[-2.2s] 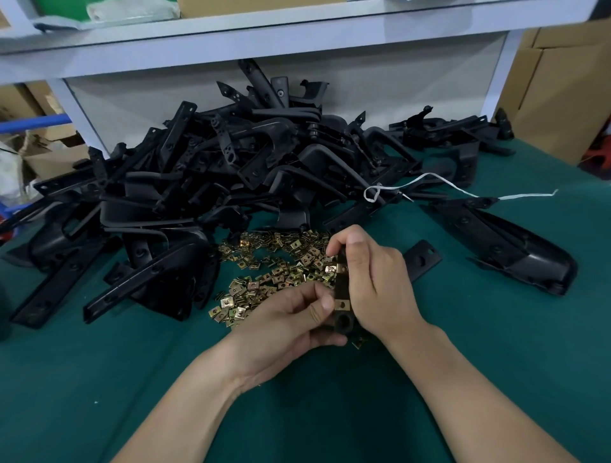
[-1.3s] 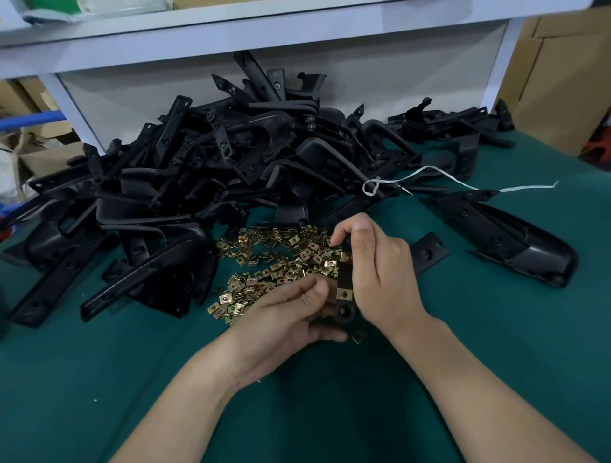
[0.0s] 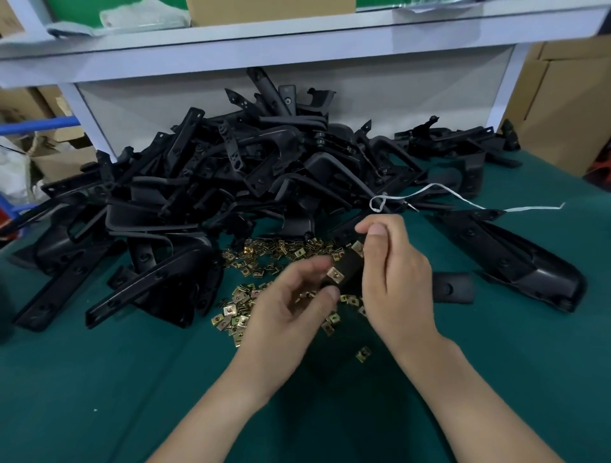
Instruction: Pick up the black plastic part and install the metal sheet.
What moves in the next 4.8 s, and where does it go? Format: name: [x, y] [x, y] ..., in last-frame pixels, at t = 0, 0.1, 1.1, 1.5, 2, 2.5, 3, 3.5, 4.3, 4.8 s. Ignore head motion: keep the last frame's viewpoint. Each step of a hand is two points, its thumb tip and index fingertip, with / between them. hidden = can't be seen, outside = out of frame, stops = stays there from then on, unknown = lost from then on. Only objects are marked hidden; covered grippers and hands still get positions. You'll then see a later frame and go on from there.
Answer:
black plastic bracket: [355, 272] [343, 262] [325, 286] [306, 276] [297, 232] [318, 209] [315, 210] [301, 219] [384, 263] outside
left hand: [336, 290]/[339, 263] [311, 273]/[312, 250] [289, 265]/[296, 245] [263, 263]/[289, 234] [246, 244]/[269, 307] [277, 252]/[304, 257] [290, 261]/[306, 262] [286, 270]/[302, 267] [363, 342]/[341, 337] outside
right hand: [377, 229]/[357, 231] [361, 235]/[347, 222] [320, 264]/[318, 243] [316, 252]/[320, 258] [338, 238]/[327, 297] [355, 228]/[337, 282] [352, 230]/[339, 281] [313, 261]/[312, 271] [385, 321]/[396, 358] outside

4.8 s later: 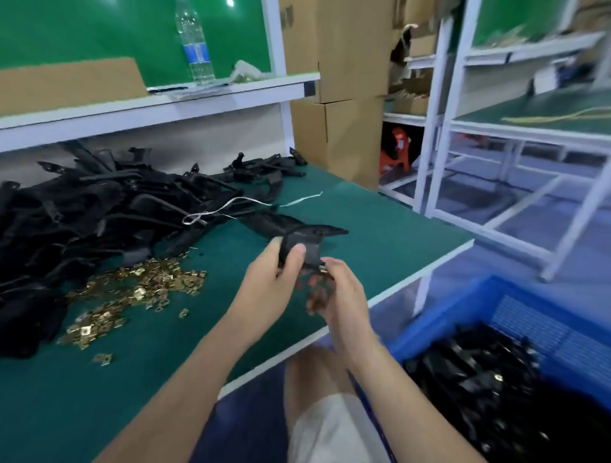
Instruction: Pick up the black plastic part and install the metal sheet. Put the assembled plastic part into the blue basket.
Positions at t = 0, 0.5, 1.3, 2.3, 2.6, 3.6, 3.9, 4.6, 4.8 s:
black plastic bracket: [24, 305] [24, 305] [24, 305] [14, 249] [60, 245] [162, 264] [152, 259] [173, 259] [177, 264]
left hand: [298, 245]/[300, 260] [521, 319]/[506, 289] [168, 313]/[166, 296] [19, 271]/[15, 263] [86, 262]/[89, 245] [171, 291]/[183, 277] [154, 281]/[158, 258] [139, 293]/[122, 281] [141, 297]/[125, 285]
right hand: [324, 262]/[313, 265] [542, 324]/[494, 308] [210, 291]/[204, 272] [150, 286]/[153, 273] [169, 245]/[165, 235] [148, 245]/[134, 239] [181, 235]/[169, 241] [187, 242]/[201, 266] [192, 247]/[204, 265]

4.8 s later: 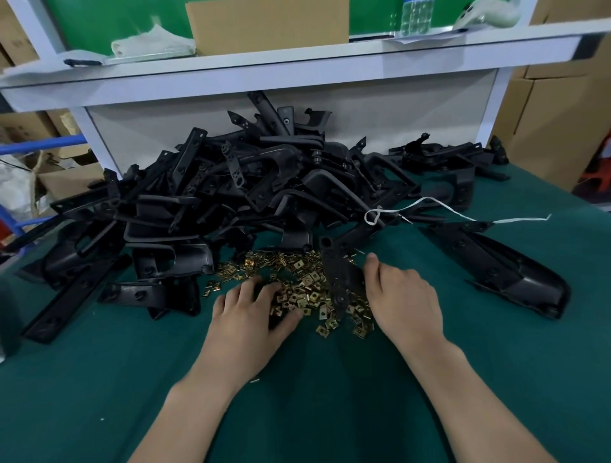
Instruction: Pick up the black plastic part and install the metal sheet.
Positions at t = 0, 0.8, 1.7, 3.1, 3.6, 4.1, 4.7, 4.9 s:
black plastic bracket: [344, 275] [350, 264] [347, 275] [348, 273] [348, 273] [348, 273] [345, 278] [343, 279]
brass metal clip: hidden hidden [285, 272] [297, 274] [295, 271] [296, 268] [301, 272] [305, 274]
left hand: [300, 309]/[279, 279] [295, 302]/[285, 297] [274, 270]/[292, 261] [283, 269]/[301, 285] [284, 271]/[298, 263] [286, 273]/[298, 257] [293, 276]/[306, 261] [297, 278]/[308, 261]
right hand: [371, 259]/[374, 285] [344, 283]/[351, 263] [344, 284]/[360, 282] [343, 285]/[360, 287] [343, 284]/[361, 287] [346, 284]/[361, 287] [342, 289]/[356, 278] [339, 293]/[353, 278]

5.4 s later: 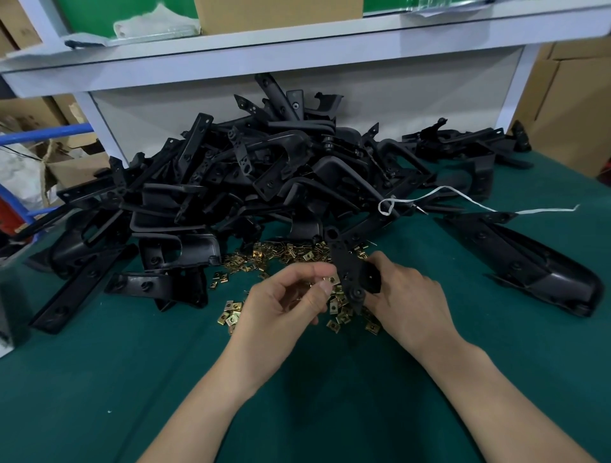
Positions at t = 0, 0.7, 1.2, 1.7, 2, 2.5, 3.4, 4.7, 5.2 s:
black plastic bracket: [356, 271] [356, 271] [352, 273] [351, 273] [345, 267] [339, 266] [330, 274] stops
brass metal clip: [332, 280] [337, 279] [338, 280] [339, 282] [329, 277] [298, 262] [304, 267] [309, 264] [312, 266]
left hand: [327, 286]/[337, 271] [331, 286]/[339, 270] [335, 285]/[337, 272] [335, 286]/[337, 269] [322, 280]/[330, 266] [286, 261]/[288, 251] [292, 265]/[292, 256] [298, 266]/[302, 253] [304, 269]/[307, 254]
right hand: [352, 284]/[366, 270] [355, 286]/[365, 270] [352, 293]/[359, 271] [347, 287]/[359, 269] [339, 282]/[349, 251] [340, 280]/[350, 254] [335, 286]/[341, 257] [335, 286]/[339, 256] [337, 290]/[334, 257]

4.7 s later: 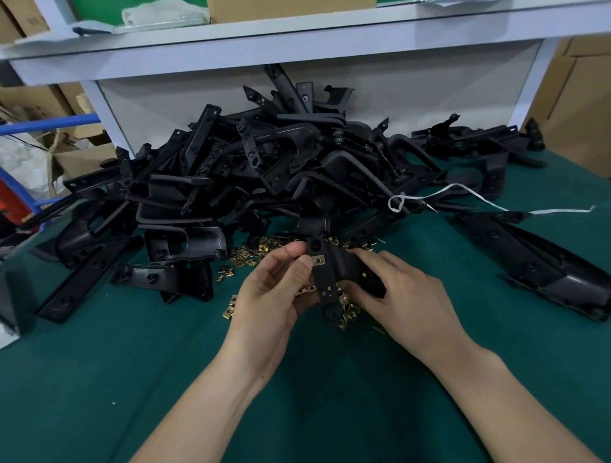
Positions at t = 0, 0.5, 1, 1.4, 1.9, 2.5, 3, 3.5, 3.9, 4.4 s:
black plastic bracket: [340, 269] [343, 271] [343, 270] [343, 271] [344, 268] [358, 255] stops
brass metal clip: [318, 260] [322, 261] [322, 260] [322, 260] [323, 255] [342, 234] [337, 237] [340, 233] stops
left hand: [306, 261]/[311, 248] [313, 265]/[317, 250] [311, 261]/[334, 262] [312, 261]/[337, 263] [303, 256]/[335, 257] [318, 294]/[304, 270] [304, 289]/[295, 268] [299, 271]/[307, 265] [306, 267]/[316, 260] [311, 278]/[321, 273]
right hand: [343, 283]/[347, 253] [346, 287]/[342, 254] [344, 284]/[344, 251] [346, 285]/[344, 253] [345, 281]/[344, 250] [358, 264]/[365, 236] stops

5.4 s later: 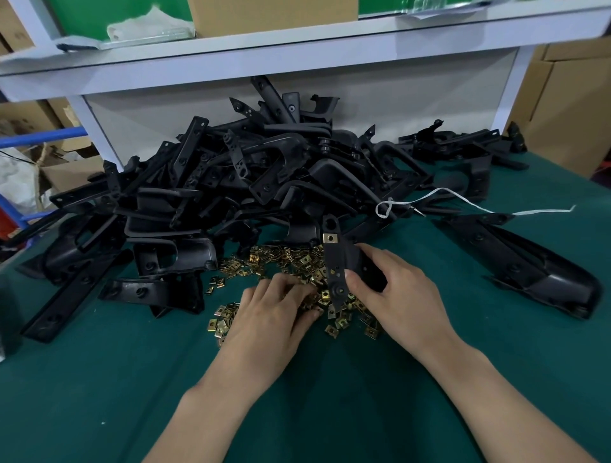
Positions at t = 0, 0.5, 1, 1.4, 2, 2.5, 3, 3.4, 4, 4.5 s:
brass metal clip: hidden hidden hidden [286, 266] [285, 262] [279, 255] [277, 257] [284, 261] [291, 264] [309, 272]
left hand: [317, 308]/[313, 290] [316, 308]/[315, 301] [309, 292]/[308, 295] [276, 263]/[288, 269] [278, 266]/[290, 255] [279, 262]/[291, 245] [274, 258]/[283, 244] [276, 263]/[286, 251] [283, 264]/[300, 252] [302, 273]/[314, 256]

